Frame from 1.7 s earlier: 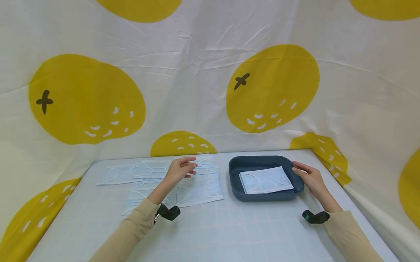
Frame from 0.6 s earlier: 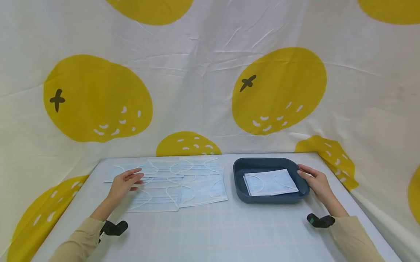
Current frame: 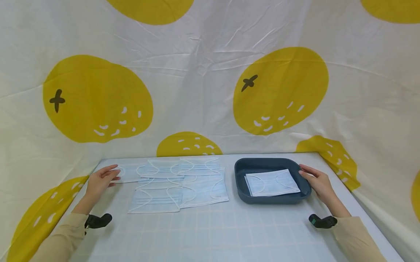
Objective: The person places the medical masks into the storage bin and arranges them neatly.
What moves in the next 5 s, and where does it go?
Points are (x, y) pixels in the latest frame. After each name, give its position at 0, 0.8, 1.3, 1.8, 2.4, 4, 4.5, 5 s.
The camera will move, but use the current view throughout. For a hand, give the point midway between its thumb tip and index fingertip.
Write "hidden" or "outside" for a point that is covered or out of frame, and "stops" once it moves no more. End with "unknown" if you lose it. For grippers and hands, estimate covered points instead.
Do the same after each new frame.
light blue medical mask: (129, 173) (129, 173) (129, 173) (129, 173) hidden (121, 177) (117, 176) (113, 174)
left hand: (114, 169) (100, 172) (99, 177) (98, 176) unknown

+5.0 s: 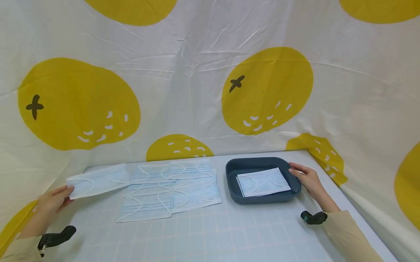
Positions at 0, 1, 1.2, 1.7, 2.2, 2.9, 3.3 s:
light blue medical mask: (99, 181) (111, 170) (124, 168) (155, 165) (176, 161) (197, 158) (211, 160)
left hand: (68, 188) (81, 172) (95, 169) (124, 167) (147, 162) (171, 159) (186, 159)

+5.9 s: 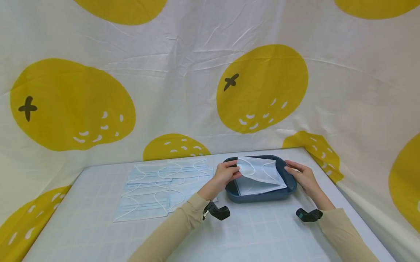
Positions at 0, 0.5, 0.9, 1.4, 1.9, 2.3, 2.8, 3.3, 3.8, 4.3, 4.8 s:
light blue medical mask: (259, 170) (261, 170) (262, 171) (263, 173) (262, 176) (261, 177) stops
left hand: (239, 165) (242, 164) (243, 166) (244, 167) (242, 170) (241, 172) (239, 172) (237, 169) (229, 164) (214, 166) (197, 169)

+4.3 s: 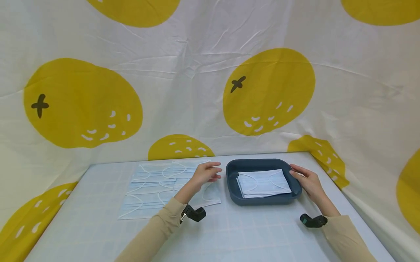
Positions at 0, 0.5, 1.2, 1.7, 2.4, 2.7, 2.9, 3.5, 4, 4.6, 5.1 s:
left hand: (219, 167) (201, 170) (176, 168) (168, 163) (167, 164) (168, 166) (168, 167) (169, 167) (167, 166) (163, 166) (161, 165)

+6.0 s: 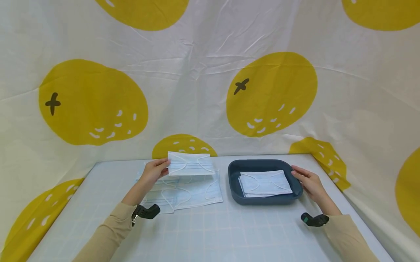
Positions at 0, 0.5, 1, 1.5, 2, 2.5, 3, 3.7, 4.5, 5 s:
light blue medical mask: (191, 164) (196, 168) (205, 165) (226, 168) (245, 170) (252, 172) (259, 173) (268, 174) (268, 178) (266, 180)
left hand: (167, 161) (172, 162) (181, 158) (204, 158) (223, 161) (233, 162) (241, 164) (250, 166) (250, 171) (245, 171)

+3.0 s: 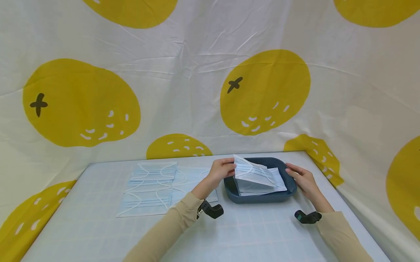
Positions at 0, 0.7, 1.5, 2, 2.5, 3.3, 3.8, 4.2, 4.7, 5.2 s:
light blue medical mask: (253, 172) (263, 173) (263, 176) (261, 178) stops
left hand: (235, 163) (244, 165) (244, 170) (240, 170) (238, 170) (236, 165) (219, 163) (200, 165) (174, 170) (150, 168)

